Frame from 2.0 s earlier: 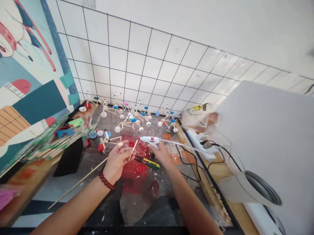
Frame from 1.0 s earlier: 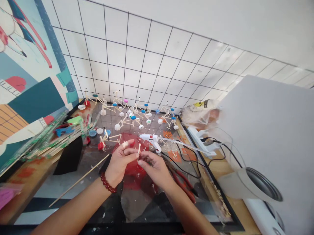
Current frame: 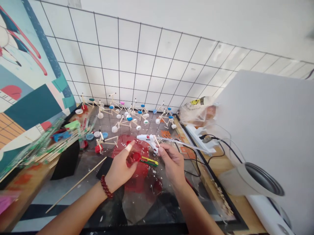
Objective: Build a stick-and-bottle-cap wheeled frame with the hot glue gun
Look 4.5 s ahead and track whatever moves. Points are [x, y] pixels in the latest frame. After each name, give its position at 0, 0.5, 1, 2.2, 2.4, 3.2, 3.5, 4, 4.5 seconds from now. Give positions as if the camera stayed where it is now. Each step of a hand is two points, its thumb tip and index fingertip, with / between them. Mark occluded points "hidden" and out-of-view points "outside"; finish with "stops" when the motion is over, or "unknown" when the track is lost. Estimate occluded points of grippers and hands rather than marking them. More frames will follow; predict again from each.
short wooden stick: [157, 142] [143, 157] [141, 157] [141, 159] [143, 159] [143, 158] [144, 157] stops
left hand: [135, 162]/[135, 141] [134, 157]/[132, 138] [135, 158]/[135, 140] [137, 162]/[131, 140] [137, 162]/[134, 143] [138, 161]/[133, 142] [137, 162]/[131, 136] [137, 163]/[130, 136] [136, 160]/[129, 134]
right hand: [159, 149]/[156, 149] [153, 160]/[148, 160] [150, 160]/[145, 160] [150, 160]/[146, 161] [151, 160]/[146, 161] [148, 159]/[144, 161] [146, 157]/[143, 159] [144, 158]/[143, 160] [143, 163]/[145, 145]

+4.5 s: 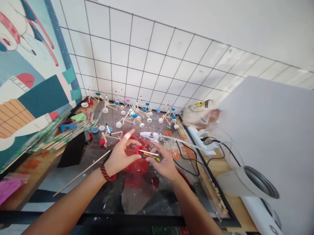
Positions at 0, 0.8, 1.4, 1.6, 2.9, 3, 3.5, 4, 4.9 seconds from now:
white hot glue gun: [151, 136] [151, 136] [151, 136] [151, 136] [157, 135] [161, 137] [149, 151] stops
short wooden stick: [148, 153] [136, 158] stops
red bottle cap: [138, 150] [128, 161] stops
red bottle cap: [112, 177] [112, 175] [112, 174] [112, 175] [123, 153] [127, 148] [127, 145] [128, 145] [129, 147]
left hand: [141, 155]/[135, 130] [122, 169]/[126, 142] [112, 181]/[112, 153] [110, 181]/[111, 154] [121, 157]/[115, 136] [125, 152]/[119, 131] [124, 149]/[120, 131] [125, 149]/[124, 133] [126, 150]/[126, 133]
right hand: [147, 158]/[149, 142] [164, 150]/[164, 157] [159, 145]/[164, 151] [159, 144]/[164, 145] [160, 144]/[159, 141] [162, 145]/[161, 141] [154, 157]/[152, 150] [151, 158]/[149, 151] [151, 160]/[147, 152]

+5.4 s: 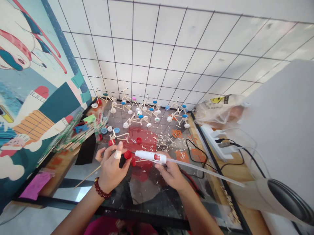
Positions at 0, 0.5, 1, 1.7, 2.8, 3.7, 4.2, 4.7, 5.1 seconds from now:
white hot glue gun: [154, 157] [163, 150] [171, 142] hidden [165, 152] stops
short wooden stick: [141, 161] [141, 161] [141, 161] [138, 152] [136, 152] stops
red bottle cap: [133, 163] [133, 163] [132, 161] [129, 159] [126, 159] stops
red bottle cap: [128, 155] [115, 165] [115, 166] hidden hidden hidden hidden hidden hidden
left hand: [128, 155]/[122, 140] [116, 166]/[111, 148] [141, 162]/[144, 144] [135, 153]/[135, 149] [133, 153]/[129, 138] [132, 152]/[133, 153] [132, 151]/[132, 139] [132, 151]/[133, 149] [132, 151]/[133, 147]
right hand: [157, 164]/[154, 156] [162, 158]/[161, 150] [169, 151]/[170, 143] unknown

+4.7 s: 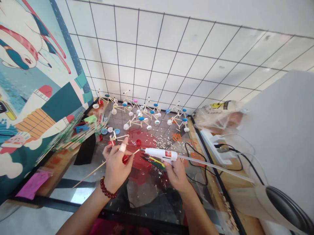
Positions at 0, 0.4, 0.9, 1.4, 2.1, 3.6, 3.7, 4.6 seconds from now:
white hot glue gun: [164, 155] [164, 155] [167, 149] [163, 139] [151, 137] stops
short wooden stick: [135, 153] [135, 152] [135, 156] [139, 164] [137, 162] [148, 161] [150, 160] [146, 166]
red bottle cap: [125, 159] [125, 159] [126, 163] [133, 175] [134, 173] [156, 158] [159, 157] [155, 167]
red bottle cap: hidden hidden hidden hidden hidden [112, 167] [113, 167] [141, 165]
left hand: [132, 153]/[133, 151] [132, 153]/[133, 149] [132, 157]/[133, 149] [137, 164]/[135, 153] [138, 162]/[128, 144] [113, 170]/[107, 151] [113, 171]/[109, 152] [139, 168]/[136, 150]
right hand: [165, 162]/[163, 158] [165, 162]/[163, 157] [165, 156]/[166, 150] [163, 145]/[163, 141] [160, 157]/[158, 155] [148, 162]/[146, 163] [149, 162]/[148, 161] [146, 167]/[145, 167]

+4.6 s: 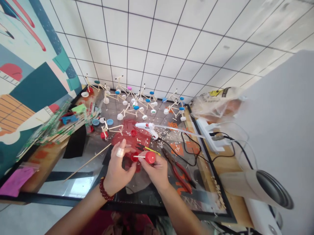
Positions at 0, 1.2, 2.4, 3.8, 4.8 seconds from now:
red bottle cap: [151, 157] [146, 161] [150, 160] [147, 152] [146, 162]
red bottle cap: [134, 157] [132, 158] [132, 162] [128, 155] [130, 157]
left hand: [133, 159]/[129, 141] [131, 161]/[124, 139] [132, 166]/[118, 138] [129, 159]/[114, 135] [131, 160]/[118, 137]
right hand: [141, 158]/[140, 158] [138, 160]/[136, 161] [138, 161]/[137, 163] [140, 156]/[142, 146] [137, 159]/[136, 161]

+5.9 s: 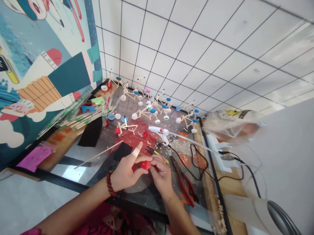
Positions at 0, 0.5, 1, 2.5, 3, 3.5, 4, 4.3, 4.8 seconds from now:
left hand: [146, 168]/[142, 140] [145, 168]/[138, 139] [147, 168]/[135, 138] [145, 169]/[140, 141] [145, 170]/[142, 142] [143, 168]/[142, 140] [143, 169]/[141, 140] stops

